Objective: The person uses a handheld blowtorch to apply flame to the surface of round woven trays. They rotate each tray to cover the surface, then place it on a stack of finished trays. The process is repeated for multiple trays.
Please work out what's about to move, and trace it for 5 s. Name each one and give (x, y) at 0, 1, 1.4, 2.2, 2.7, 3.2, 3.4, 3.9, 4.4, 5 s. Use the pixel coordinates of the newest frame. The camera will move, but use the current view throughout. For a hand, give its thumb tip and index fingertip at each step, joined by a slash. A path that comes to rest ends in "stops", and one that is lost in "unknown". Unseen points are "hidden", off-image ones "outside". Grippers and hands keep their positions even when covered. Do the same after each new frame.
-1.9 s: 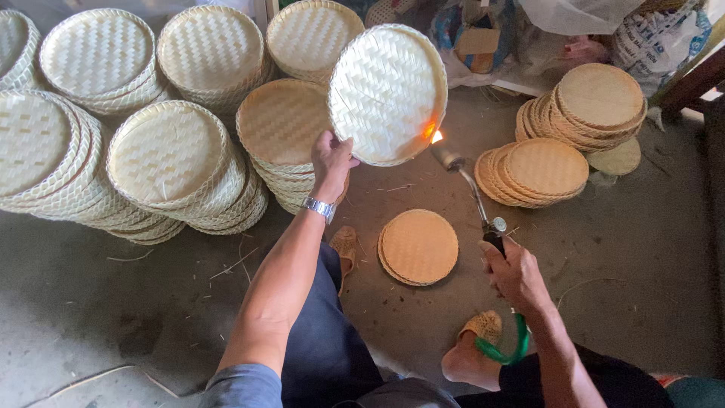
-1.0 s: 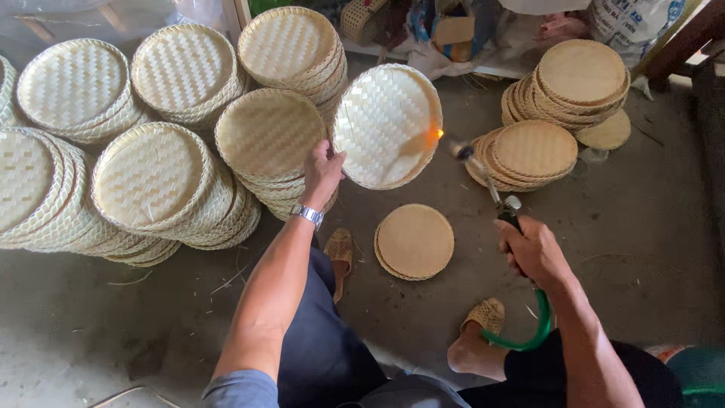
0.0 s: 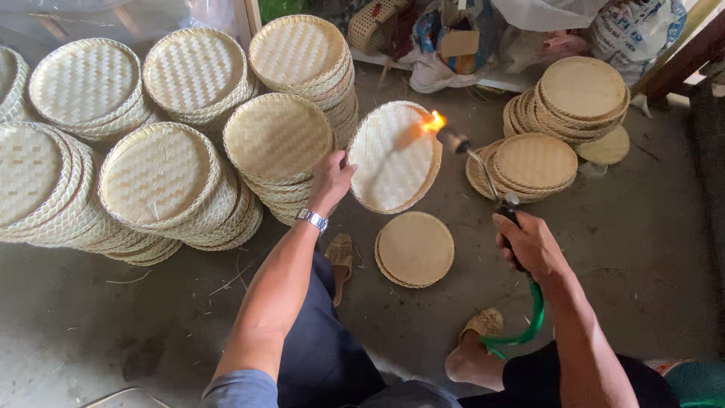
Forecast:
blowtorch with green hose: (496, 195) (481, 217) (483, 215) (497, 214) (488, 234) (511, 200) (510, 215) (485, 212) (544, 243) (527, 226)
round woven bamboo tray: (394, 156) (398, 154) (400, 161) (388, 177) (387, 133) (396, 146) (392, 147) (399, 160) (376, 162) (453, 184)
left hand: (356, 165)/(345, 167) (356, 165)/(350, 164) (358, 169)/(348, 170) (349, 168)/(347, 164) (345, 161)/(346, 159) (352, 174)/(351, 173) (348, 178)/(349, 172) (362, 193)/(355, 191) (351, 177)/(353, 168) (410, 236)/(409, 232)
right hand: (498, 216)/(502, 239) (485, 244)/(493, 265) (486, 241)/(494, 264) (505, 241)/(516, 266) (496, 269)/(501, 294) (514, 226)/(517, 251) (514, 247)/(514, 273) (487, 242)/(489, 265) (539, 275)/(532, 289) (511, 251)/(503, 254)

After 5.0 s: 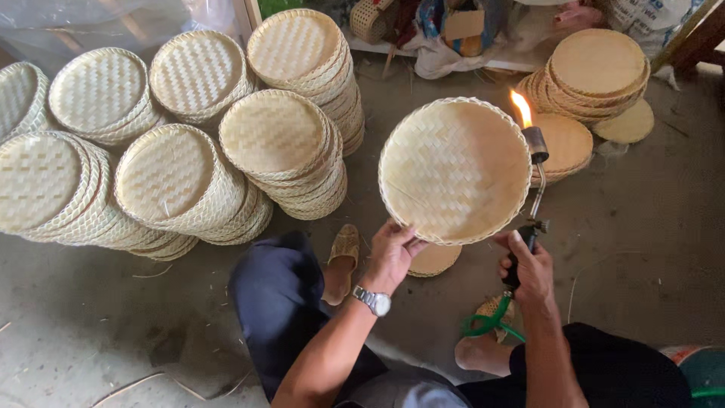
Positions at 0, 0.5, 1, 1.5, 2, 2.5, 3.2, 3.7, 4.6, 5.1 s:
blowtorch with green hose: (535, 210) (531, 200) (522, 205) (509, 219) (449, 248) (464, 239) (478, 209) (456, 233) (481, 236) (489, 235)
round woven bamboo tray: (454, 170) (451, 197) (449, 254) (419, 213) (383, 151) (370, 148) (381, 158) (382, 148) (372, 143) (373, 157)
left hand: (411, 224)/(411, 220) (430, 259)/(426, 238) (400, 205)/(404, 194) (373, 203)/(371, 204) (341, 180)/(337, 182) (330, 184)/(328, 177) (341, 192)/(337, 197) (345, 187)/(339, 191) (324, 171)/(321, 173) (322, 166)/(322, 167)
right hand: (518, 236)/(510, 239) (500, 232)/(507, 232) (513, 255)/(519, 250) (514, 252)/(510, 267) (463, 283)/(465, 282) (473, 263)/(483, 288) (484, 233)/(491, 260) (461, 262)/(469, 291) (493, 264)/(493, 292) (501, 257)/(503, 286)

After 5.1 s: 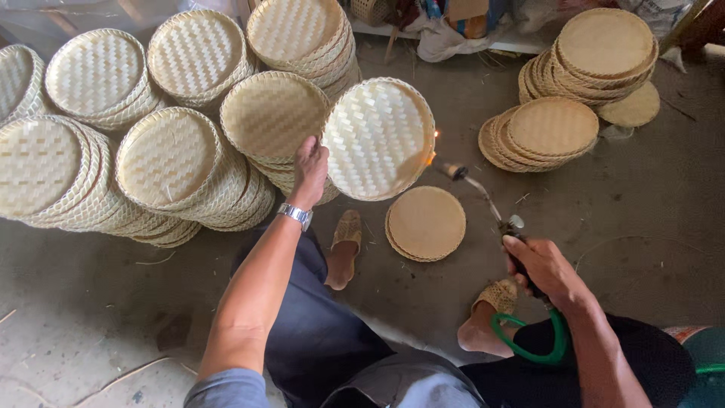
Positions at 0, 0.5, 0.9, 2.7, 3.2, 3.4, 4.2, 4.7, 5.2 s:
blowtorch with green hose: (497, 215) (498, 212) (496, 197) (490, 219) (498, 223) (491, 232) (488, 239) (526, 212) (528, 210)
round woven bamboo tray: (378, 138) (381, 159) (394, 172) (414, 213) (403, 145) (397, 123) (381, 112) (387, 121) (390, 148)
left hand: (327, 147)/(327, 149) (332, 153)/(332, 154) (348, 160)/(347, 159) (396, 185)/(401, 185) (368, 143)/(378, 140) (353, 132)/(361, 124) (318, 136)/(322, 126) (316, 135)/(322, 125) (325, 139)/(334, 132)
right hand: (509, 237)/(511, 266) (511, 232)/(512, 260) (503, 222)/(506, 251) (502, 225)/(505, 244) (509, 245)/(514, 272) (510, 258)/(513, 286) (507, 265)/(510, 292) (544, 239)/(535, 263) (548, 233)/(538, 256)

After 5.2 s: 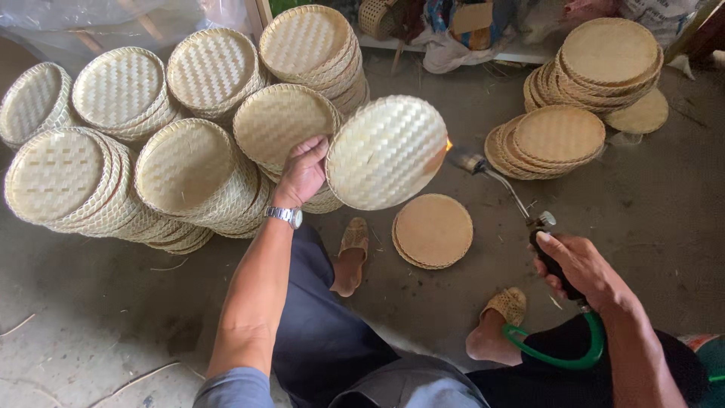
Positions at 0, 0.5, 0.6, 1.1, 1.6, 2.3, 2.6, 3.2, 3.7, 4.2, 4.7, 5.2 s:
blowtorch with green hose: (524, 211) (519, 202) (514, 204) (498, 209) (497, 211) (494, 207) (489, 226) (526, 206) (553, 199) (544, 195) (539, 175) (546, 163)
round woven bamboo tray: (386, 152) (396, 176) (400, 178) (408, 167) (408, 158) (415, 157) (407, 144) (416, 173) (309, 105) (285, 129) (279, 133) (279, 133)
left hand: (324, 143)/(332, 137) (358, 159)/(367, 156) (364, 162)/(373, 158) (383, 162)/(391, 154) (371, 150)/(378, 142) (380, 153)/(389, 144) (369, 145)/(375, 135) (395, 163)/(401, 154) (316, 147)/(325, 141) (274, 155)/(235, 141) (297, 158)/(266, 134) (409, 248)/(395, 231)
right hand: (544, 234)/(536, 258) (535, 229)/(534, 259) (530, 229)/(529, 259) (514, 236)/(526, 271) (515, 240)/(525, 272) (515, 225)/(525, 256) (514, 248)/(527, 280) (558, 229)/(563, 259) (566, 223)/(571, 248) (558, 219)/(560, 241) (552, 201)/(554, 224) (545, 197)/(549, 214)

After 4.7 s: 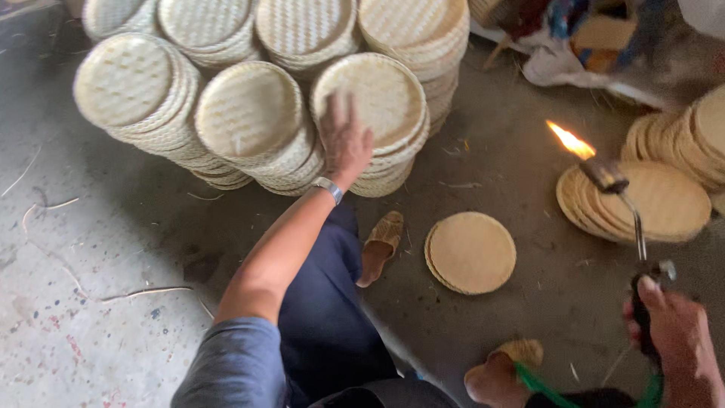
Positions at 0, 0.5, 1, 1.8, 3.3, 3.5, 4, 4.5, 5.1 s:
blowtorch with green hose: (641, 249) (663, 245) (656, 241) (659, 234) (580, 247) (566, 254) (603, 257) (618, 262) (638, 261)
round woven bamboo tray: (472, 252) (472, 252) (471, 260) (486, 261) (494, 57) (502, 66) (513, 93) (518, 115) (513, 137)
left hand: (375, 134)/(353, 99) (447, 258)/(438, 235) (442, 250)/(437, 236) (449, 252)/(446, 243) (442, 115)/(436, 107) (445, 121)/(441, 112) (450, 129)/(451, 116) (451, 133)/(449, 130) (450, 138)/(448, 122)
right hand: (645, 285)/(633, 309) (644, 282)/(640, 303) (643, 278)/(641, 300) (643, 273)/(642, 293) (562, 293)/(560, 318) (561, 296)/(559, 322) (598, 294)/(595, 325) (616, 294)/(613, 330) (636, 290)/(629, 326)

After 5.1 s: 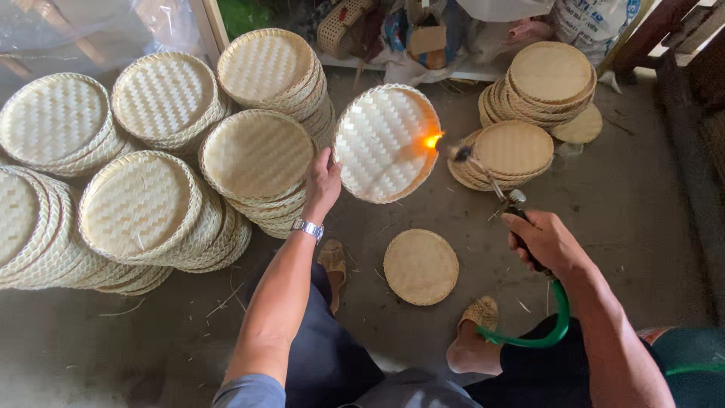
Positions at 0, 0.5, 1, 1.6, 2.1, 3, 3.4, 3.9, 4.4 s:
blowtorch with green hose: (500, 195) (497, 180) (490, 177) (446, 210) (480, 203) (522, 167) (523, 181) (522, 200) (444, 248)
round woven bamboo tray: (386, 143) (389, 154) (392, 161) (388, 150) (377, 138) (437, 167) (448, 233) (416, 217) (367, 147)
left hand: (340, 161)/(333, 149) (342, 164)/(336, 149) (342, 166)/(340, 150) (342, 165)/(339, 151) (334, 163)/(328, 153) (395, 227)/(394, 210) (389, 194)/(378, 164) (370, 203)/(369, 202) (327, 182)/(322, 174)
right hand: (508, 215)/(517, 242) (507, 205)/(515, 231) (494, 198)/(502, 225) (459, 232)/(470, 256) (484, 230)/(491, 254) (492, 204)/(498, 206) (513, 231)/(520, 228) (520, 233)/(519, 252) (464, 274)/(473, 291)

